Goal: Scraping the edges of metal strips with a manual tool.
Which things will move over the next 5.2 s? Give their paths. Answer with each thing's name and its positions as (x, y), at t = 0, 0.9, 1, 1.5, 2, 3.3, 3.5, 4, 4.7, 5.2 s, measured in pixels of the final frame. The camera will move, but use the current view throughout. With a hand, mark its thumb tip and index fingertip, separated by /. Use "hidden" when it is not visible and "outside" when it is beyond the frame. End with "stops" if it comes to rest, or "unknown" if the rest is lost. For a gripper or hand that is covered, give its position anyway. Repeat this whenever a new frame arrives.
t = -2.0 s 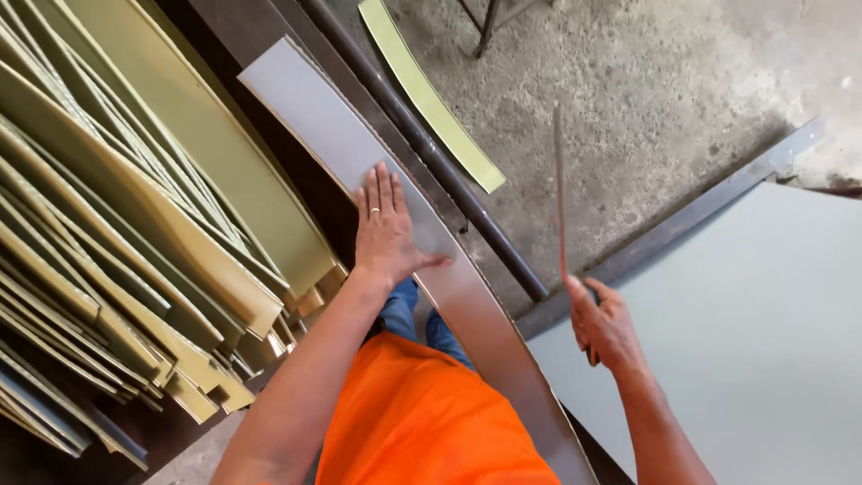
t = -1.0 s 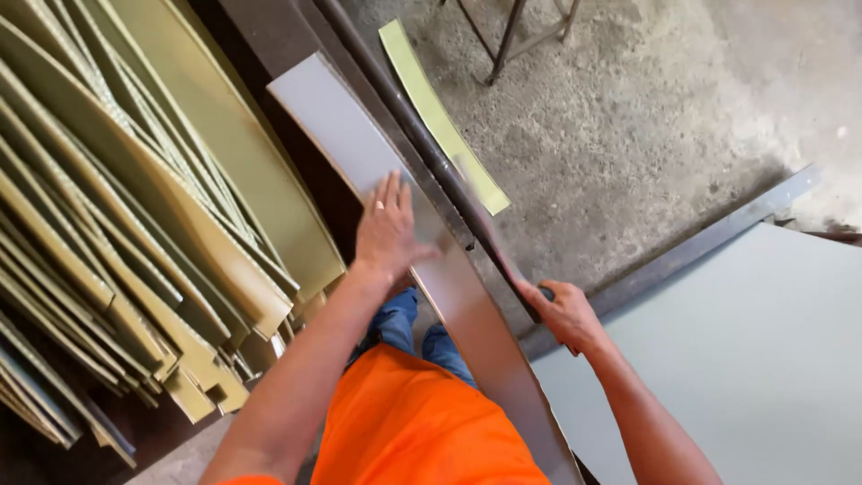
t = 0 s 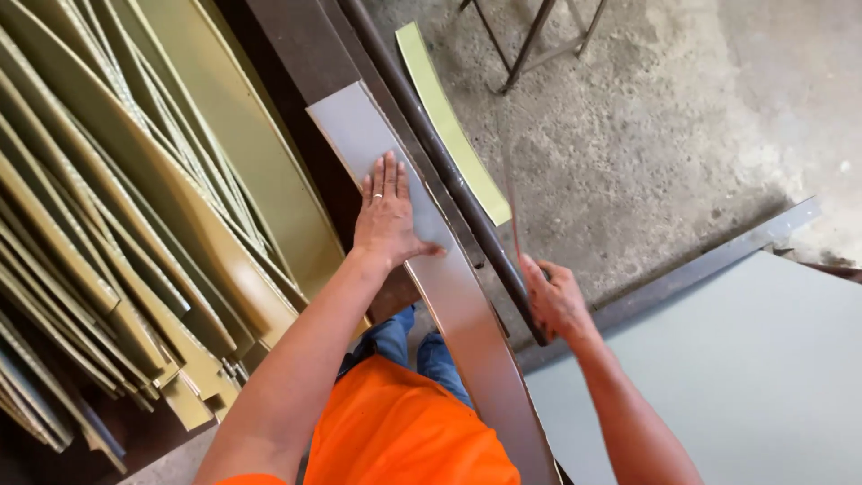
curved gray and yellow metal strip: (451, 287) (453, 288) (447, 270) (450, 275) (449, 276) (453, 275) (455, 278) (468, 282) (420, 181) (462, 267)
flat metal tool with dark handle: (517, 236) (527, 193) (541, 164) (460, 214) (482, 186) (455, 171) (520, 184) (555, 283) (457, 107) (518, 257)
left hand: (446, 258)/(398, 161) (426, 217)/(373, 120) (425, 217)/(373, 122) (425, 217)/(376, 120) (416, 193)/(372, 103) (416, 195)/(369, 101) (420, 194)/(368, 99) (409, 198)/(366, 155) (439, 260)/(416, 260) (435, 230)/(390, 132)
right hand: (525, 260)/(523, 283) (531, 223)/(534, 257) (544, 202)/(544, 235) (478, 242)/(495, 251) (494, 214)/(504, 241) (472, 202)/(495, 215) (514, 244)/(543, 254) (528, 343)/(550, 347) (458, 186)/(476, 188) (524, 314)/(539, 320)

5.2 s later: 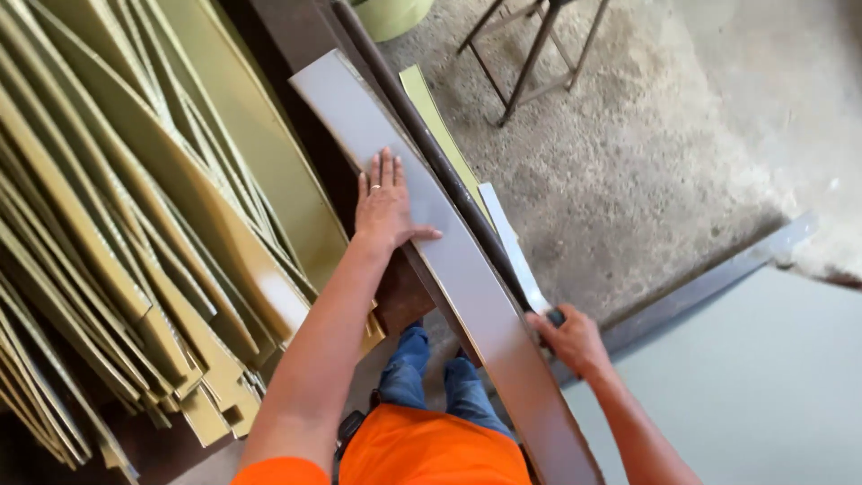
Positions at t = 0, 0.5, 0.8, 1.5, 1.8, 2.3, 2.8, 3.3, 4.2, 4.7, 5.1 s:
curved gray and yellow metal strip: (465, 276) (461, 278) (453, 273) (442, 244) (371, 174) (358, 164) (356, 169) (352, 166) (354, 159) (353, 168) (352, 168)
flat metal tool with dark handle: (519, 265) (504, 247) (490, 234) (547, 266) (473, 183) (487, 310) (475, 318) (466, 223) (478, 279) (512, 296) (505, 309)
left hand: (438, 242)/(393, 154) (439, 252)/(396, 168) (439, 254)/(395, 170) (451, 266)/(411, 187) (489, 335)/(440, 253) (438, 309)/(409, 227) (414, 271)/(402, 280) (413, 271)/(401, 280) (413, 267)/(400, 277) stops
right hand: (529, 320)/(543, 327) (514, 286)/(528, 294) (500, 268)/(525, 284) (528, 333)/(543, 329) (465, 242)/(479, 248) (510, 377)/(524, 369) (501, 380)/(509, 382) (485, 281)/(493, 298) (497, 328)/(505, 339) (523, 367)/(529, 386) (514, 376)/(522, 390)

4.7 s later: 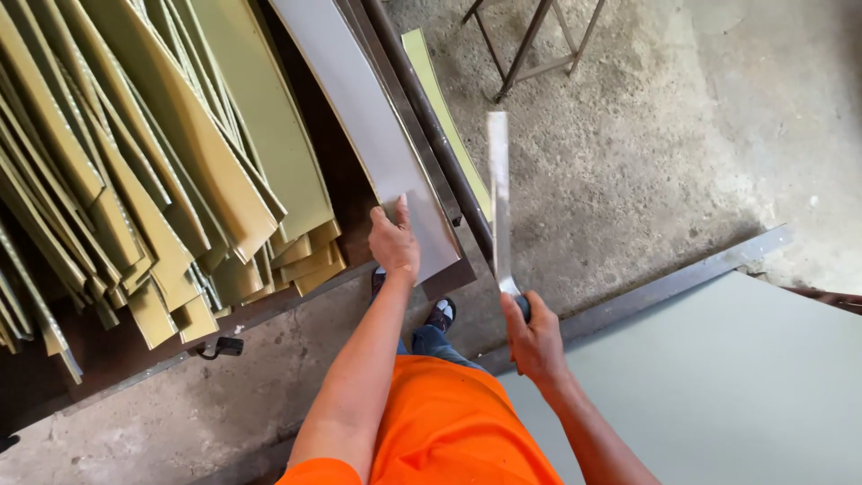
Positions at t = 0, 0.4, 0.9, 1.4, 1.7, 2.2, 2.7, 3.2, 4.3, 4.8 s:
curved gray and yellow metal strip: (356, 92) (355, 91) (357, 90) (343, 95) (350, 100) (361, 111) (364, 98) (367, 94) (386, 100) (382, 100)
flat metal tool with dark handle: (501, 229) (493, 248) (507, 265) (493, 319) (490, 311) (496, 268) (467, 255) (507, 259) (510, 201) (482, 252)
left hand: (402, 198)/(387, 214) (402, 196)/(389, 213) (407, 195)/(392, 210) (422, 201)/(364, 193) (422, 200)/(366, 191) (418, 208)/(395, 212) (425, 218)/(407, 228) (428, 216)/(410, 227) (447, 245)/(428, 253) (443, 238)/(424, 239)
right hand: (506, 297)/(509, 319) (496, 311)/(502, 328) (519, 317)/(524, 342) (518, 369)/(522, 384) (514, 362)/(522, 376) (515, 336)/(529, 338) (489, 315)/(509, 321) (506, 328)/(522, 338) (505, 275)/(522, 289) (495, 306)/(516, 315)

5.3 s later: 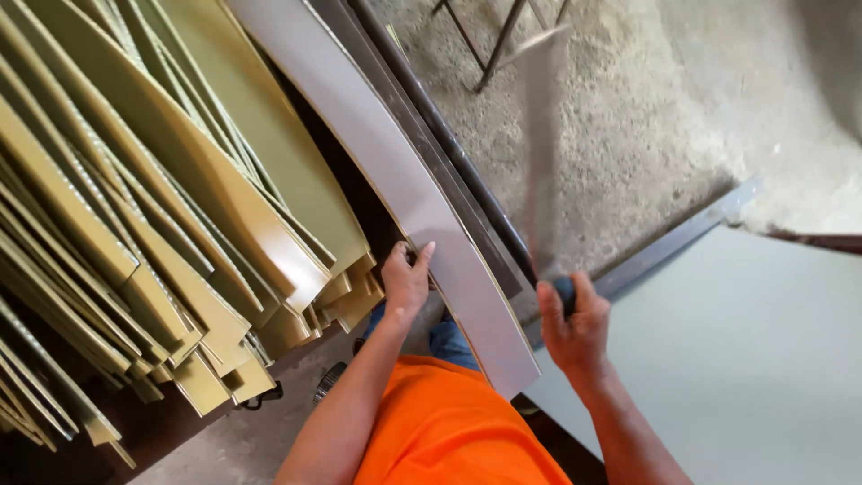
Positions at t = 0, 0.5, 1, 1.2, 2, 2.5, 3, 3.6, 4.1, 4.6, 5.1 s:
curved gray and yellow metal strip: (396, 168) (397, 172) (399, 181) (384, 155) (402, 168) (396, 158) (391, 160) (429, 186) (428, 189) (427, 185) (431, 203)
flat metal tool with dark handle: (541, 195) (551, 204) (503, 252) (509, 228) (476, 254) (504, 240) (489, 267) (548, 191) (489, 250) (519, 239) (495, 264)
left hand: (432, 244)/(419, 251) (434, 247)/(420, 254) (440, 242)/(385, 205) (451, 259)/(406, 166) (454, 263)/(411, 171) (457, 264)/(414, 175) (459, 262)/(411, 173) (472, 268)/(424, 175) (472, 267)/(423, 174) (470, 268)/(420, 178) (459, 267)/(417, 176)
right hand: (542, 285)/(558, 303) (546, 288)/(549, 308) (520, 307)/(533, 323) (528, 290)/(542, 311) (506, 303)/(520, 312) (521, 303)/(542, 317) (514, 325)/(536, 336) (541, 275)/(548, 294) (516, 302)/(537, 313) (530, 302)/(550, 317) (518, 319)/(541, 329)

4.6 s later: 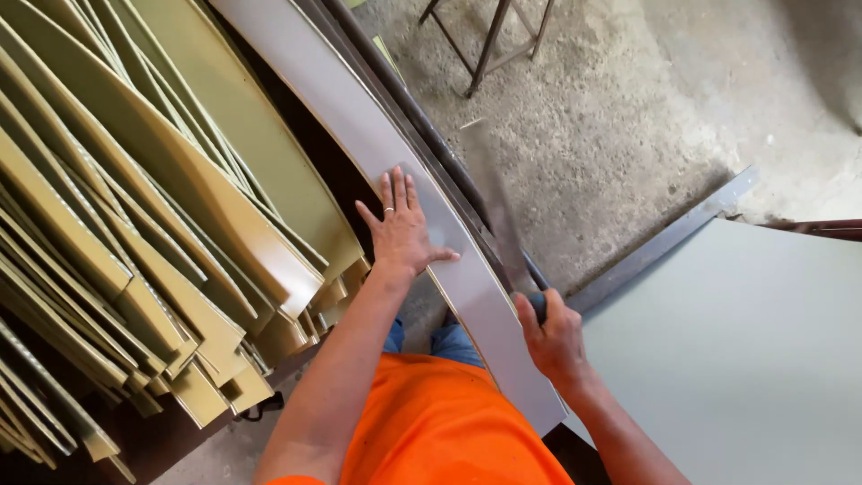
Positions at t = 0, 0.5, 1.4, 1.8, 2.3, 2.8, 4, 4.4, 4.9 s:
curved gray and yellow metal strip: (411, 186) (416, 203) (424, 211) (425, 212) (438, 231) (435, 225) (425, 218) (421, 212) (430, 211)
flat metal tool with dark handle: (505, 236) (483, 262) (486, 165) (462, 166) (467, 209) (472, 214) (420, 110) (450, 132) (430, 78)
left hand: (457, 267)/(404, 179) (446, 266)/(401, 177) (442, 233)/(381, 146) (444, 236)/(385, 146) (444, 237)/(386, 150) (444, 234)/(384, 146) (408, 194)/(347, 107) (409, 190)/(349, 105) (392, 160)/(332, 73)
right hand: (518, 298)/(539, 312) (508, 316)/(532, 325) (500, 240)/(515, 257) (481, 231)/(499, 243) (494, 265)/(514, 274) (493, 275)/(516, 285) (450, 186)/(474, 199) (472, 210)/(491, 220) (459, 155)/(477, 168)

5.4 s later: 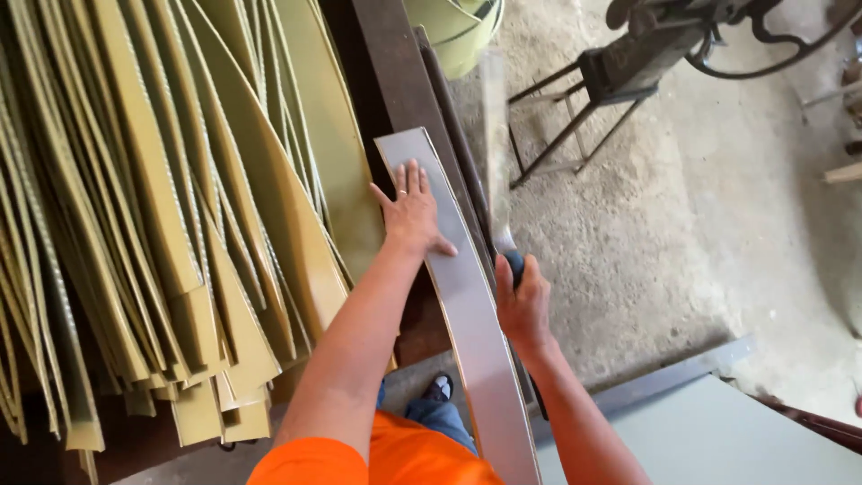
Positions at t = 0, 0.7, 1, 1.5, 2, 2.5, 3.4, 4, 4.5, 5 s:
curved gray and yellow metal strip: (470, 310) (470, 309) (470, 310) (475, 324) (499, 362) (592, 325) (567, 305) (551, 319) (521, 247) (489, 209)
flat metal tool with dark handle: (498, 182) (462, 146) (465, 191) (501, 220) (522, 355) (607, 355) (512, 303) (543, 324) (513, 237) (505, 306)
left hand: (449, 256)/(417, 163) (450, 260)/(416, 165) (452, 259)/(417, 166) (450, 259)/(414, 165) (454, 270)/(421, 173) (495, 259)/(471, 224) (500, 295)/(476, 286) (524, 297)/(474, 302) (451, 309)/(430, 287) (438, 317)/(418, 284)
right hand: (500, 259)/(513, 275) (478, 215)/(494, 227) (482, 242)/(500, 253) (508, 300)/(523, 313) (527, 422)/(548, 431) (579, 410)/(589, 425) (532, 329)/(527, 334) (554, 386)/(563, 385) (516, 286)/(531, 286) (508, 343)/(519, 347)

